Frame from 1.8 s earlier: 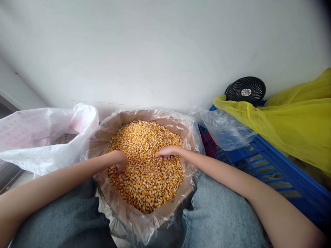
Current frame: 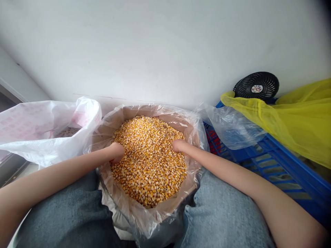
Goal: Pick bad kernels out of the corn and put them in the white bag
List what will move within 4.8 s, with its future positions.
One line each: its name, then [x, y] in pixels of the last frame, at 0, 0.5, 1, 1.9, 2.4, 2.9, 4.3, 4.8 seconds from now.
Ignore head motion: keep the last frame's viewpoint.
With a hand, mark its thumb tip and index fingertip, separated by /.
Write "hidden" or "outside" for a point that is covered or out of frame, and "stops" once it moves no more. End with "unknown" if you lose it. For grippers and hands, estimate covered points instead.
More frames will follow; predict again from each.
handful of brown bad kernels: hidden hidden hidden [128, 136] [129, 139] [128, 140] [131, 116] [127, 117]
handful of brown bad kernels: hidden hidden hidden [170, 137] [169, 139] [168, 142] [157, 117] [159, 116]
right hand: [176, 151]/[175, 151] [177, 152]/[175, 152] [174, 151]/[175, 151] [167, 133]/[163, 130] [162, 133]/[164, 136] [161, 139]/[159, 139] [152, 111]/[152, 115] [159, 110]/[155, 111]

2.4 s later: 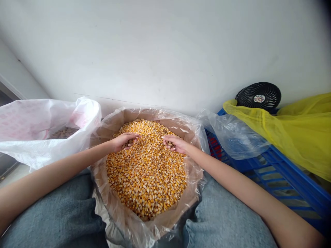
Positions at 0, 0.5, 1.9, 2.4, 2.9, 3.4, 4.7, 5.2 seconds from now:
handful of brown bad kernels: [129, 143] [127, 144] [132, 119] [128, 120] hidden hidden hidden hidden
handful of brown bad kernels: [170, 145] [168, 148] [159, 121] [161, 121] [168, 123] hidden hidden hidden
left hand: [138, 136]/[140, 138] [137, 137]/[139, 138] [138, 113]/[136, 117] [131, 112]/[132, 116] [135, 118]/[135, 120] [135, 123]/[134, 122] [119, 96]/[118, 99] [119, 116]/[118, 108]
right hand: [163, 139]/[165, 142] [162, 145]/[159, 145] [154, 115]/[153, 119] [160, 114]/[157, 116] [163, 117]/[165, 120] [165, 133]/[165, 133] [173, 137]/[172, 135] [157, 114]/[160, 117]

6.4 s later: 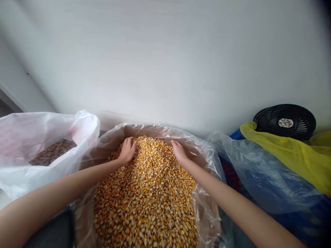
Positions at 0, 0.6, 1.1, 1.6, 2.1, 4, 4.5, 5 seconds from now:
left hand: [136, 142]/[135, 138] [147, 133]/[151, 136] [145, 149]/[145, 153] [142, 145]/[145, 144] [150, 145]/[150, 145] [131, 138]/[127, 143] [131, 139]/[127, 144] unknown
right hand: [173, 141]/[169, 142] [158, 138]/[151, 141] [153, 148]/[149, 153] [151, 146]/[148, 145] [155, 141]/[152, 140] [181, 160]/[181, 158] [174, 151]/[174, 156] [157, 153]/[156, 149]

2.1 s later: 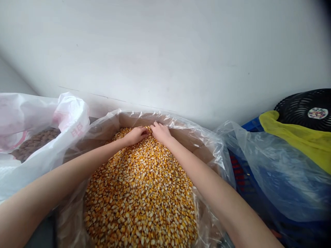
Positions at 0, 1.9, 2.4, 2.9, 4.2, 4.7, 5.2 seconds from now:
left hand: [148, 136]/[148, 135] [126, 128]/[122, 133] [126, 129]/[121, 135] unknown
right hand: [154, 131]/[151, 129] [182, 151]/[182, 149] [175, 142]/[175, 147] [156, 144]/[155, 139] [171, 158]/[178, 159] [167, 141]/[172, 149] [165, 139]/[167, 147]

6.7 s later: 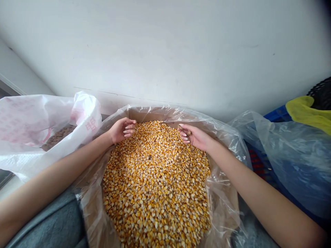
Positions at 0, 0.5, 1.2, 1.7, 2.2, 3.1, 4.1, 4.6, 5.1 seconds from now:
small bunch of dark bad kernels: hidden hidden hidden hidden [145, 139] hidden [141, 143] [155, 141] [140, 137]
left hand: [133, 123]/[133, 125] [142, 154]/[137, 153] [151, 146]/[146, 152] [150, 158]/[152, 156] [146, 137]/[146, 138] [152, 158]/[153, 157] [149, 135]/[150, 137] [158, 144]/[158, 138] [148, 133]/[144, 136]
right hand: [180, 126]/[182, 132] [179, 128]/[180, 133] [180, 129]/[181, 133] [178, 130]/[179, 134] [178, 130]/[179, 133] [176, 131]/[178, 136] [177, 129]/[177, 135] [176, 130]/[176, 135] [185, 126]/[183, 126]

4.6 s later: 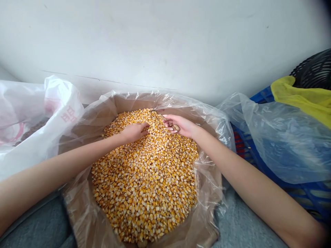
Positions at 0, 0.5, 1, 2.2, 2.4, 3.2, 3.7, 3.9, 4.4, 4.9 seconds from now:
small bunch of brown bad kernels: [176, 127] [179, 122] [164, 127] hidden hidden hidden hidden hidden hidden hidden
small bunch of dark bad kernels: [144, 130] [128, 127] [126, 127] [127, 132] stops
left hand: [148, 132]/[148, 127] [136, 121]/[131, 125] [132, 118]/[132, 123] [135, 124]/[134, 129] [135, 125]/[134, 130] [135, 125]/[134, 129] [135, 125]/[135, 130] stops
right hand: [165, 117]/[165, 122] [174, 112]/[172, 112] [156, 130]/[162, 133] [176, 122]/[174, 122] [164, 134]/[163, 133] [175, 145]/[176, 143] [163, 136]/[165, 138] [179, 135]/[179, 133] [161, 147]/[166, 150] [185, 137]/[185, 135]

